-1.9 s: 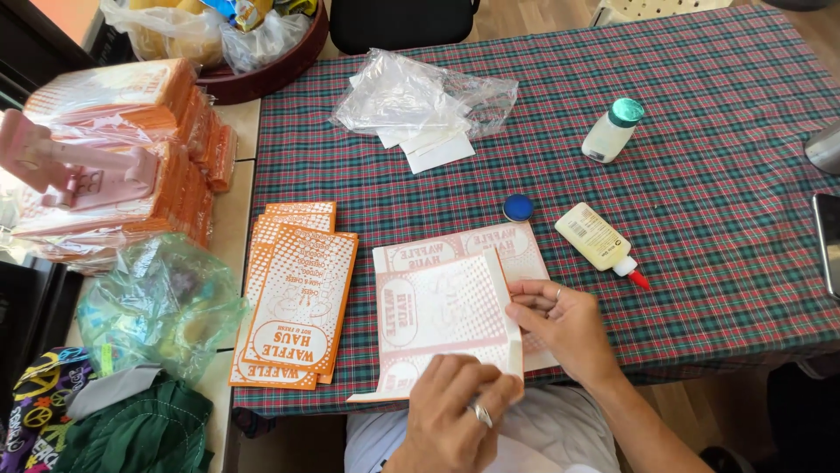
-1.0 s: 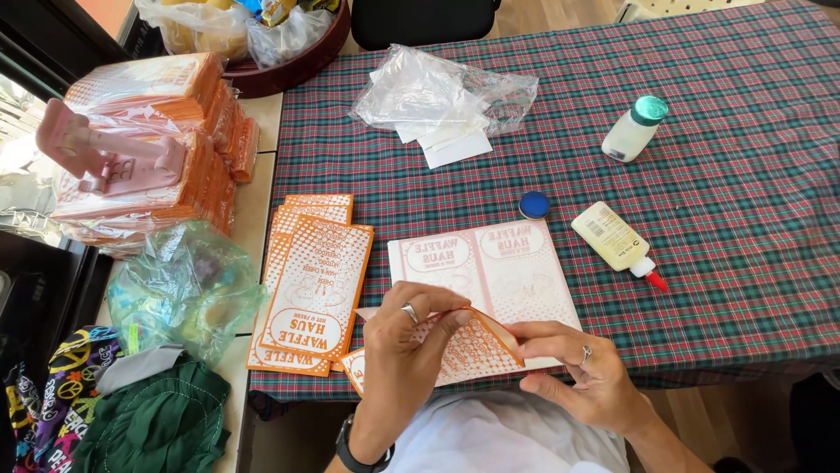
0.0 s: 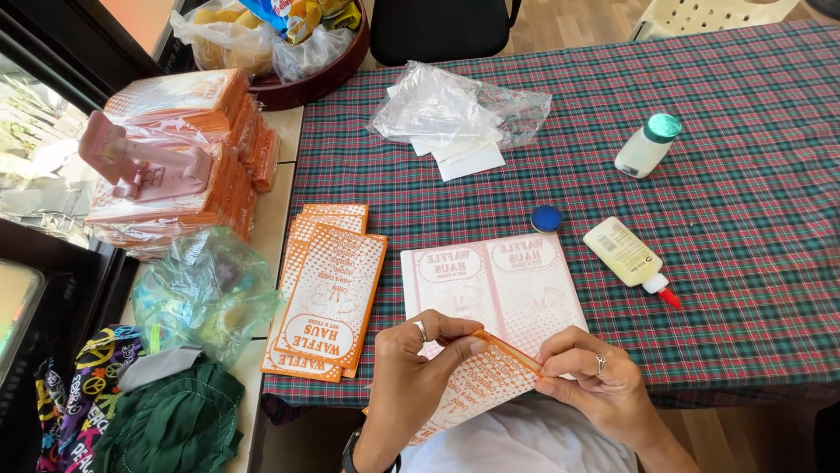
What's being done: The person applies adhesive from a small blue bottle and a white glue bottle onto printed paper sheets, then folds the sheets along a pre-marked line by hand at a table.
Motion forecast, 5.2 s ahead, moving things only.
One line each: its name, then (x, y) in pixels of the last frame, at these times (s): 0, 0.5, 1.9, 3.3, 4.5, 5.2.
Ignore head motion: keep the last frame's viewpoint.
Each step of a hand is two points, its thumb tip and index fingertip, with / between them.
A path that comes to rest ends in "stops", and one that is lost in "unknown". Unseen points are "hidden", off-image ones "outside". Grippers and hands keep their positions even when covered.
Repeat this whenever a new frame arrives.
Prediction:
folded orange-and-white Waffle Haus wrapper: (466, 385) (467, 386) (433, 375) (499, 326) (499, 315) (498, 311)
left hand: (483, 342)/(477, 331) (485, 343)/(477, 334) (542, 353)/(550, 350) (450, 371)/(460, 346) (446, 355)/(461, 332) (455, 344)/(458, 334)
right hand: (539, 388)/(543, 379) (539, 387)/(543, 380) (543, 374)/(540, 351) (570, 369)/(554, 342) (568, 366)/(554, 347) (562, 348)/(553, 334)

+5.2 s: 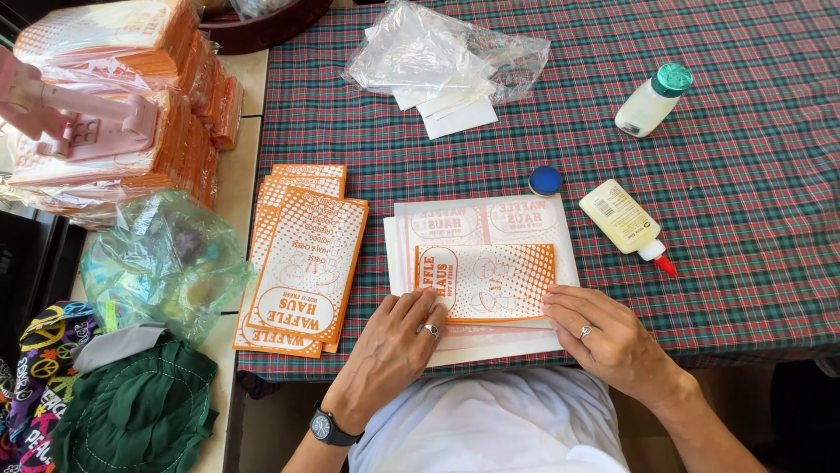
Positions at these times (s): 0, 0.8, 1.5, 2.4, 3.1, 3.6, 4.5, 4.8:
folded orange-and-white Waffle Haus wrapper: (486, 282) (488, 285) (488, 284) (492, 304) stops
left hand: (439, 318)/(443, 308) (430, 324)/(445, 305) (419, 301)/(438, 302) (436, 345)/(449, 324) (434, 339)/(446, 327) (428, 339)/(448, 327) (438, 340)/(443, 331) (430, 339)/(427, 354)
right hand: (551, 321)/(543, 306) (556, 335)/(550, 319) (560, 330)/(562, 319) (561, 352)/(558, 342) (562, 354)/(562, 337) (563, 352)/(560, 336) (558, 347)/(553, 334) (558, 350)/(550, 334)

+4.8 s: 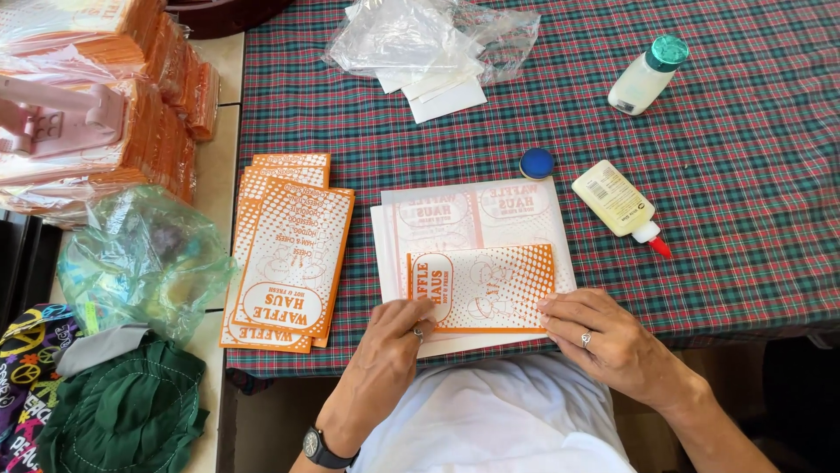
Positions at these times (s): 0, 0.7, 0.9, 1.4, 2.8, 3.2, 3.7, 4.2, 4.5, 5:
small round blue container: (535, 163) (535, 163) (535, 163) (535, 163) (535, 163) (535, 163) (535, 163) (544, 290) (537, 209) (584, 270)
left hand: (420, 331)/(418, 346) (431, 329)/(445, 327) (436, 329)/(440, 336) (465, 345)/(467, 321) (460, 332)/(466, 312) (471, 335)/(484, 310) (519, 382)/(529, 316) (499, 354)/(528, 317) (503, 356)/(529, 316) (499, 349)/(523, 318)
right hand: (550, 337)/(542, 322) (541, 339)/(538, 328) (540, 335)/(538, 329) (539, 337)/(528, 327) (549, 334)/(543, 321) (547, 333)/(543, 325) (531, 196)/(539, 181) (528, 301)/(532, 272) (519, 221)/(530, 194) (568, 283)/(577, 252)

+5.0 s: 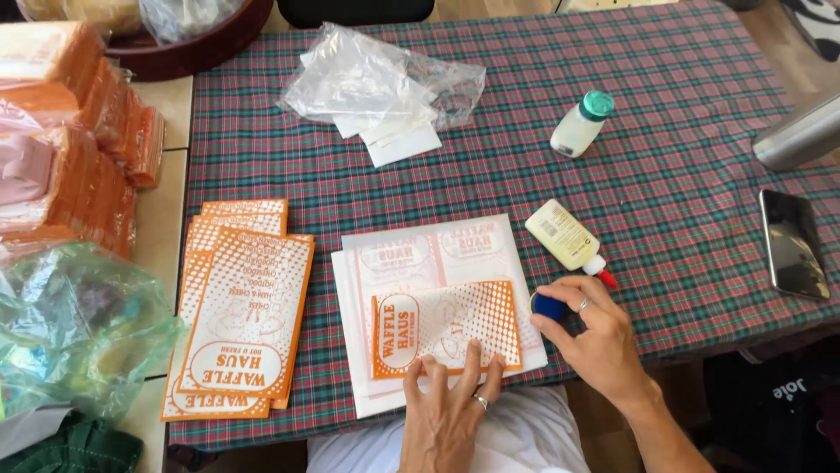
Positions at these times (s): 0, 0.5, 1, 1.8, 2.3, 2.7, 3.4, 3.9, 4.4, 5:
folded orange-and-white Waffle Haus wrapper: (445, 328) (449, 330) (448, 331) (443, 337) (443, 330) (440, 326) (439, 376) (247, 315) (238, 319) (238, 319)
small round blue container: (549, 306) (505, 301) (481, 303) (357, 297) (497, 302) (502, 305) (559, 298) (592, 299) (602, 302) (602, 302)
stack of unfolded printed sheets: (436, 275) (436, 275) (436, 275) (436, 275) (436, 275) (436, 275) (436, 275) (436, 275) (436, 275) (444, 315)
left hand: (474, 392)/(496, 358) (475, 393)/(500, 357) (477, 392)/(493, 360) (469, 397)/(495, 362) (470, 397)/(493, 359) (469, 397)/(493, 360) (472, 426)/(498, 391) (214, 301)/(211, 299) (369, 330)/(333, 301) (384, 324)/(345, 315)
right hand: (535, 320)/(542, 289) (491, 322)/(492, 290) (481, 326)/(467, 294) (357, 317)/(346, 288) (485, 318)/(484, 288) (495, 316)/(501, 283) (549, 302)/(558, 279) (579, 312)/(567, 305) (537, 322)/(536, 300) (516, 343)/(530, 286)

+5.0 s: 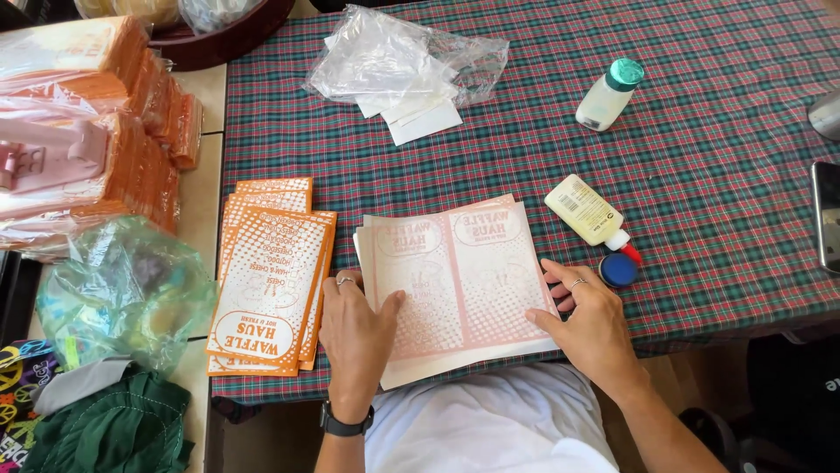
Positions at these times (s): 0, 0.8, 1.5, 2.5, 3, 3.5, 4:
stack of unfolded printed sheets: (457, 286) (478, 268) (454, 309) (472, 293) (472, 296) (473, 278) (471, 281)
left hand: (400, 294)/(363, 285) (405, 312)/(377, 318) (420, 317)/(415, 300) (428, 314)/(421, 312) (426, 309)/(420, 304) (422, 305)/(419, 290) (423, 309)/(419, 298)
right hand: (530, 316)/(545, 260) (541, 302)/(553, 272) (533, 296)/(535, 277) (527, 297)/(535, 271) (523, 297)/(530, 276) stops

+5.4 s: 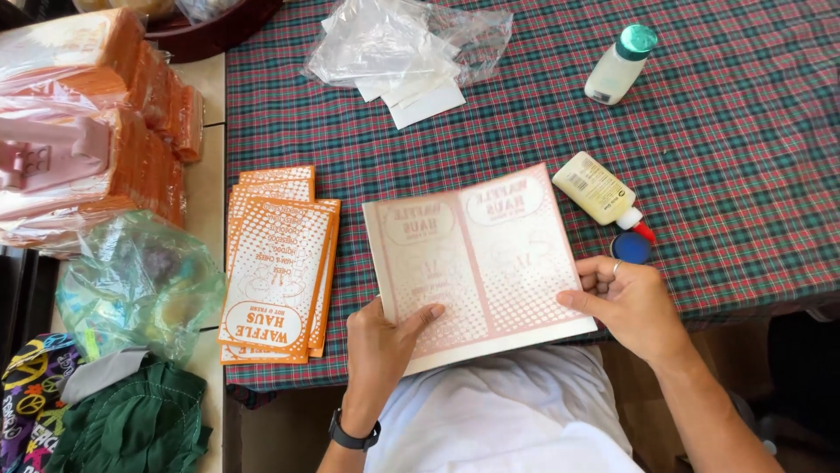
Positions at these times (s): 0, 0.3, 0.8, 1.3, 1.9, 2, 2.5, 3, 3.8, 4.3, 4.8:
stack of unfolded printed sheets: (475, 269) (480, 273) (482, 269) (484, 270) (478, 252) (479, 249) (481, 254) (486, 297) (479, 270) (479, 241) (473, 240)
left hand: (439, 309)/(392, 334) (456, 323)/(453, 313) (493, 343)/(489, 344) (498, 343)/(490, 343) (414, 292)/(397, 268) (419, 293)/(424, 272) (427, 303)/(423, 308) (428, 302)/(419, 288) (434, 295)/(427, 280) (436, 298)/(415, 275) (430, 290)/(416, 275)
right hand: (561, 299)/(561, 277) (563, 302)/(565, 286) (564, 303)/(566, 283) (566, 304)/(567, 284) (588, 299)/(592, 273) (588, 297)/(601, 274) (556, 285)/(562, 262) (558, 280)/(557, 258) (536, 262)/(539, 246) (538, 264)/(546, 226) (547, 254)/(544, 223)

